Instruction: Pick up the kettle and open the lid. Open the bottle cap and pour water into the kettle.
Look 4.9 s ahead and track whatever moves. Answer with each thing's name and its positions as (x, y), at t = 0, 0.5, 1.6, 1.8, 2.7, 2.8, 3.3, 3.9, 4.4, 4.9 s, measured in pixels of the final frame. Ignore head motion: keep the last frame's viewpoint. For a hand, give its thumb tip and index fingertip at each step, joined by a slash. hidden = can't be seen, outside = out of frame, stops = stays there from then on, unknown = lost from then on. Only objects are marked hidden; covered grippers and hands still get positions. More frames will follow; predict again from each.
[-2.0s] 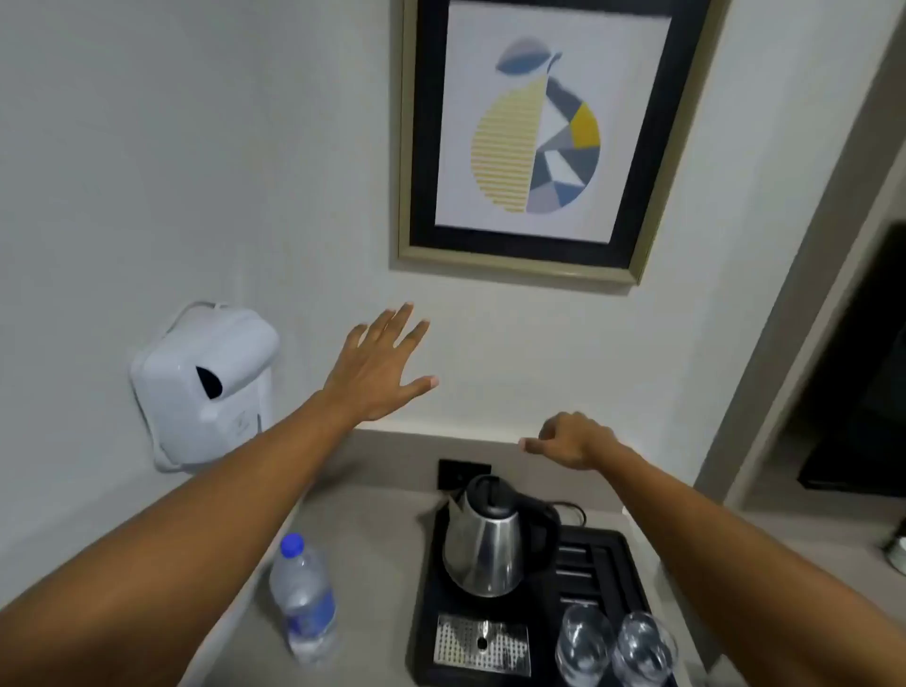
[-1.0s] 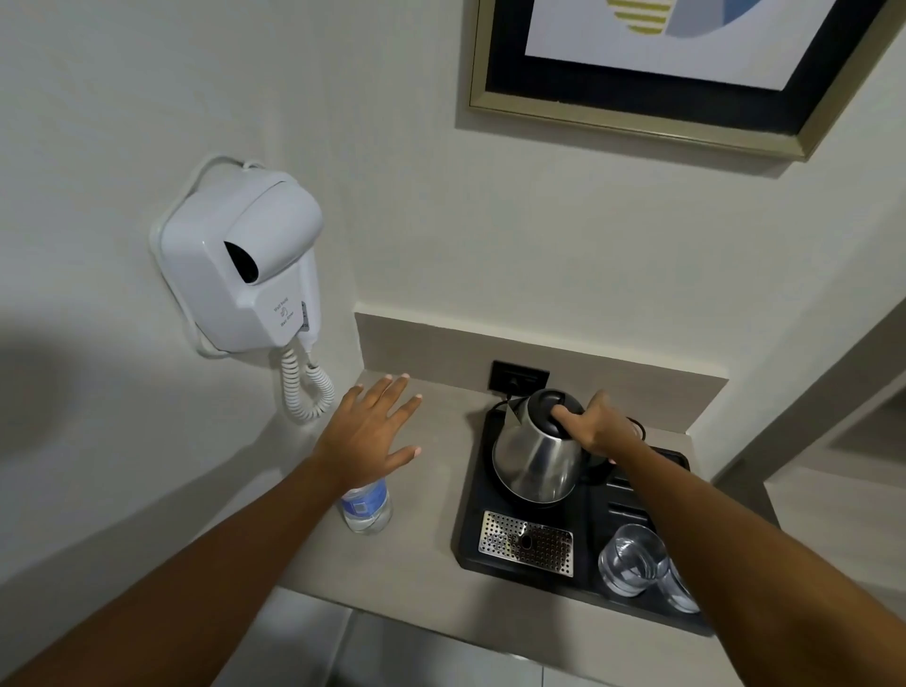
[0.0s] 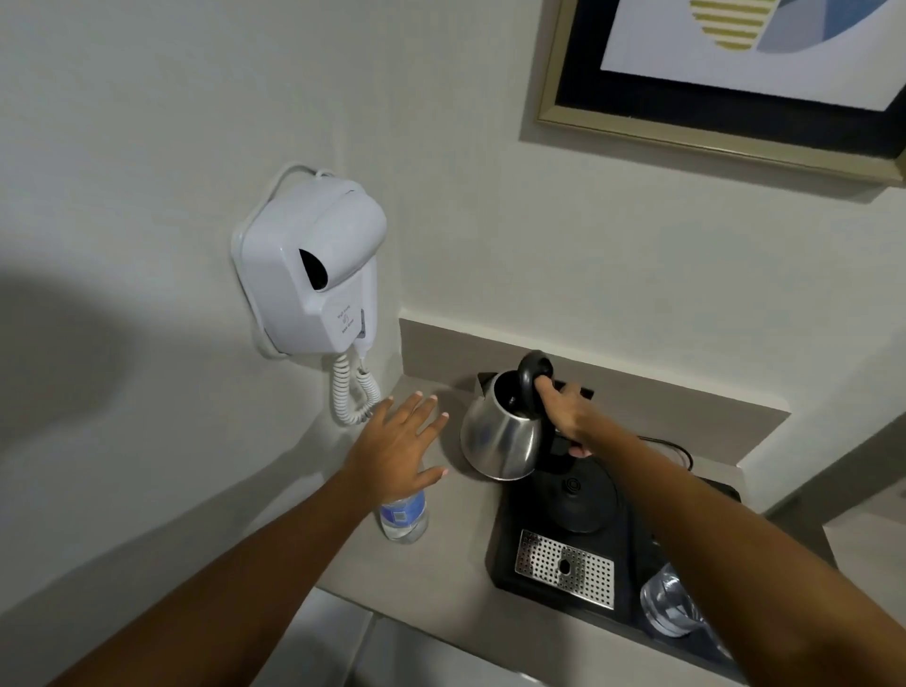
stainless steel electric kettle: (505, 428) (469, 441) stops
clear water bottle with blue label: (403, 513) (403, 513) (403, 513) (403, 513) (388, 485) (389, 483) (388, 482) (387, 486) (408, 497) (421, 513)
blue bottle cap: (392, 448) (392, 448) (392, 448) (392, 448) (376, 446) (375, 443) (382, 446) (348, 442) (357, 492) (363, 530)
left hand: (445, 468)/(440, 413) (443, 464)/(434, 413) (436, 456)/(429, 407) (414, 448)/(412, 415) (409, 443)/(376, 441) (411, 437)/(378, 431) (393, 451)/(390, 430) (353, 440)/(360, 433) (361, 518)/(356, 525) (378, 556)/(370, 513)
right hand: (537, 376)/(556, 395) (489, 393)/(507, 411) (517, 424)/(528, 422) (477, 492)/(491, 481) (369, 506)/(401, 452) (367, 505)/(402, 449) (367, 507)/(403, 451) (368, 516)/(396, 459) (387, 509)/(419, 465) (404, 494)/(431, 476)

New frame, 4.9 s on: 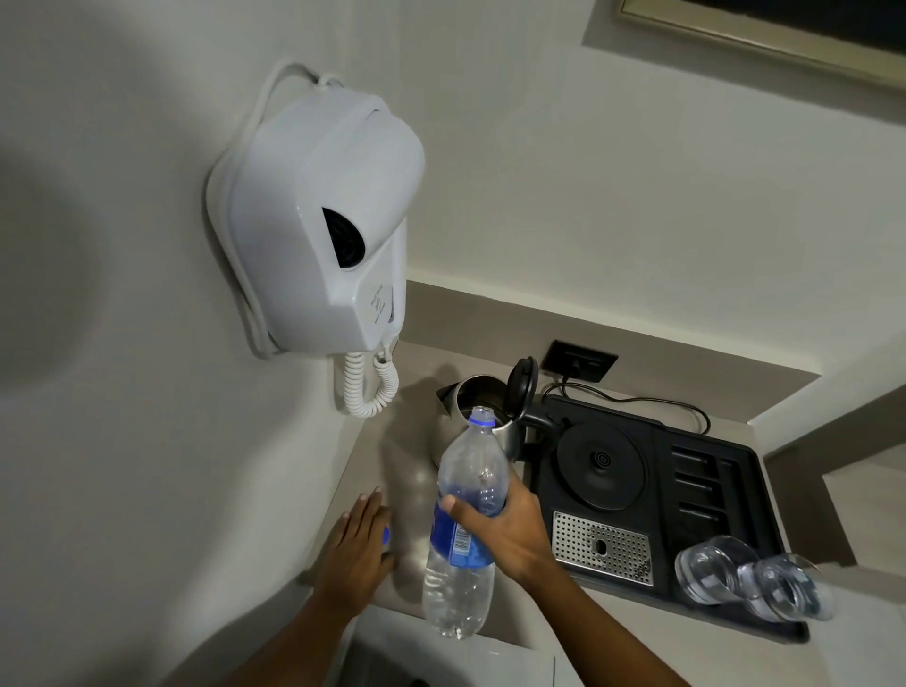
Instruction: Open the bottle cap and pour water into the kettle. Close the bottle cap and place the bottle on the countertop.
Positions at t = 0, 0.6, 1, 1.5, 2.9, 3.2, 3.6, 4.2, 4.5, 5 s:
clear water bottle with blue label: (467, 524) (462, 529) (462, 529) (459, 533) (451, 465) (432, 474) (414, 465) (417, 470) (416, 476) (420, 491)
blue bottle cap: (386, 535) (386, 535) (386, 535) (386, 535) (375, 532) (371, 496) (397, 426) (414, 435) (417, 441) (420, 442)
left hand: (402, 557)/(385, 508) (403, 545)/(374, 521) (408, 556)/(374, 496) (407, 554)/(370, 493) (379, 539)/(374, 512) (380, 496)/(377, 484) (409, 429)/(402, 414) (415, 443)/(415, 420) (408, 446)/(421, 421) (455, 425)/(454, 390)
right hand: (446, 504)/(468, 475) (453, 470)/(457, 480) (459, 466)/(455, 481) (456, 467)/(453, 484) (425, 477)/(464, 434) (402, 494)/(441, 446) (384, 496)/(419, 440) (385, 500)/(423, 445) (391, 508)/(420, 449) (556, 408)/(560, 409)

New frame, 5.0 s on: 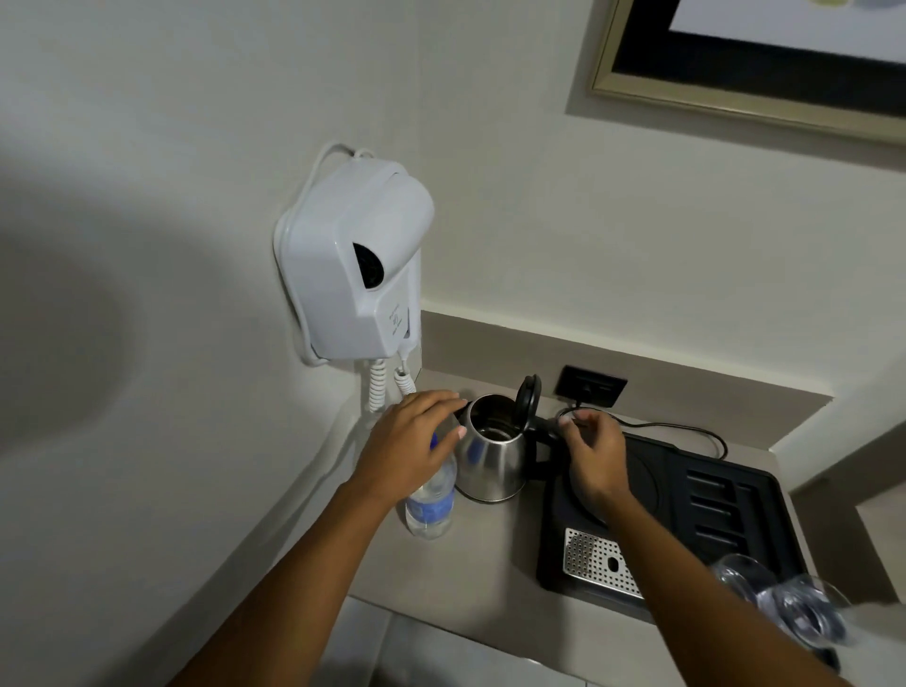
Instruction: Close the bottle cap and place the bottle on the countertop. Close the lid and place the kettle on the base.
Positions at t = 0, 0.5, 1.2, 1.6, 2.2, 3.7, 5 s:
stainless steel electric kettle: (494, 449) (496, 448) (492, 450) (492, 450) (597, 442) (641, 467) (644, 469)
left hand: (462, 427)/(462, 398) (481, 436)/(469, 388) (475, 432)/(456, 384) (484, 429)/(464, 380) (569, 428)/(549, 368) (611, 436)/(591, 417) (609, 457)/(586, 423)
right hand: (559, 420)/(564, 423) (531, 410)/(531, 424) (491, 412)/(535, 421) (490, 411)/(533, 429) (614, 400)/(647, 432) (673, 427)/(699, 444) (723, 449)/(712, 455)

